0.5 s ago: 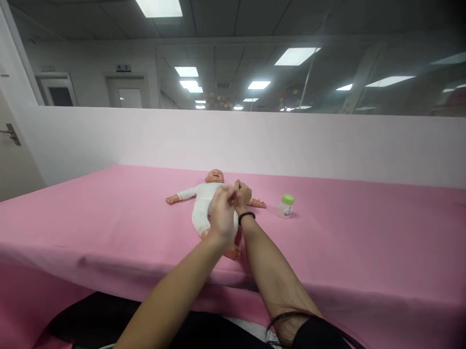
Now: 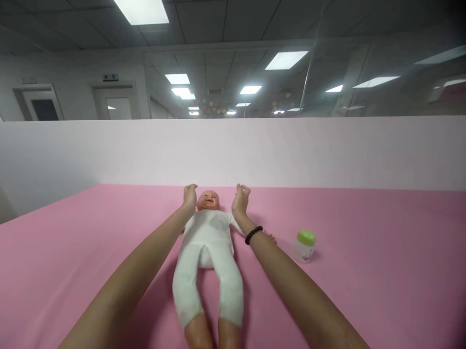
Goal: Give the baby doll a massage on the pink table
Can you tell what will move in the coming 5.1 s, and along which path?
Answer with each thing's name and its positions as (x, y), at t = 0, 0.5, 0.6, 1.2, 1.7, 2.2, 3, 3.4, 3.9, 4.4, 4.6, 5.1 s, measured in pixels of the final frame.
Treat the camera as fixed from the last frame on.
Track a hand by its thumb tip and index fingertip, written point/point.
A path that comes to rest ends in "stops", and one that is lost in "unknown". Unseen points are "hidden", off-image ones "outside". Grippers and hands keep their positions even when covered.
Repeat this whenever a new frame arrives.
baby doll in white suit: (208, 238) (208, 247) (208, 246) (208, 248) (209, 246) (209, 246) (209, 245) stops
left hand: (196, 186)/(195, 187) (206, 193)/(205, 191) (207, 194)/(206, 190) (210, 197)/(208, 192) (208, 196)/(208, 192) (208, 196)/(208, 192) (208, 196)/(208, 192) (209, 196)/(208, 192) (209, 195)/(208, 192) (209, 195)/(208, 192) (209, 196)/(208, 192) (208, 211)/(206, 191)

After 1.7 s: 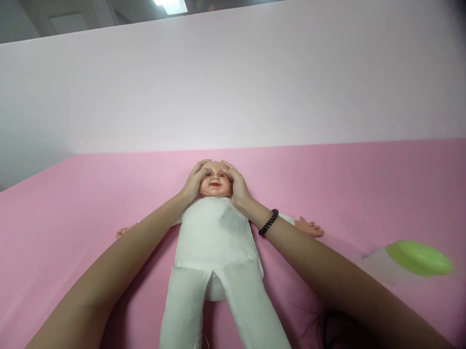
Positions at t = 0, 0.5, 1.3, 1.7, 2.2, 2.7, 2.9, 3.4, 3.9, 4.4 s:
left hand: (212, 170)/(211, 162) (211, 170)/(211, 162) (212, 170)/(211, 162) (213, 170)/(211, 162) (213, 169)/(211, 162) (213, 169)/(211, 162) (213, 169)/(211, 162) (212, 195)/(209, 161) stops
right hand: (223, 170)/(221, 161) (223, 171)/(221, 161) (221, 171)/(220, 162) (219, 170)/(220, 161) (220, 170)/(220, 162) (220, 170)/(220, 162) (219, 170)/(219, 161) (216, 195)/(221, 157) stops

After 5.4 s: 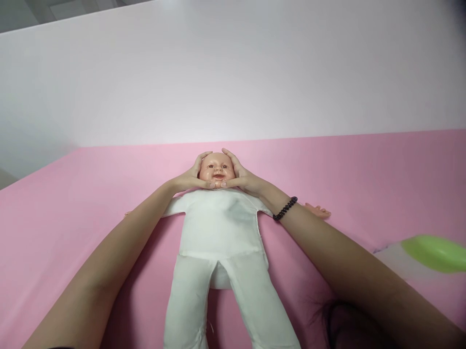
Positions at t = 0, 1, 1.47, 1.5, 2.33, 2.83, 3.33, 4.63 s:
clear bottle with green cap: (419, 259) (419, 259) (419, 259) (419, 259) (279, 228) (274, 231) (285, 221) (285, 221)
left hand: (215, 186)/(213, 153) (213, 185)/(213, 152) (199, 169)/(197, 150) (198, 171)/(196, 151) (237, 193)/(263, 204) (234, 193)/(261, 203) (237, 195)/(269, 192) (208, 237)/(225, 220)
right hand: (221, 185)/(223, 149) (223, 184)/(223, 150) (245, 183)/(245, 161) (257, 192)/(255, 165) (282, 232)/(267, 209) (271, 245)/(271, 197) (226, 300)/(233, 205) (229, 232)/(219, 217)

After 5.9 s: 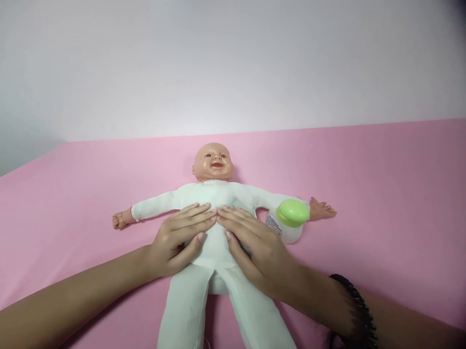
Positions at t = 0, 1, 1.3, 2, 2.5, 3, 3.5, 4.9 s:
left hand: (202, 236)/(222, 219) (207, 234)/(213, 198) (206, 228)/(212, 201) (207, 234)/(212, 198) (207, 233)/(218, 202) (203, 237)/(223, 214) (203, 229)/(211, 199) (198, 214)/(196, 185)
right hand: (229, 235)/(216, 215) (221, 232)/(216, 197) (228, 226)/(225, 202) (226, 227)/(224, 199) (222, 234)/(215, 202) (231, 230)/(215, 215) (233, 221)/(227, 204) (230, 209)/(241, 184)

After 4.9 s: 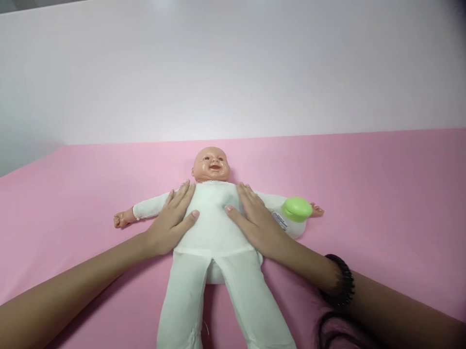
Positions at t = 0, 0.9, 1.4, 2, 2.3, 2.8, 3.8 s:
clear bottle with green cap: (293, 217) (324, 220) (339, 221) stops
left hand: (197, 212)/(196, 186) (147, 212)/(146, 201) (145, 203)/(133, 188) (148, 187)/(148, 175) (159, 179)/(159, 171) (181, 209)/(185, 193) (181, 222)/(196, 211)

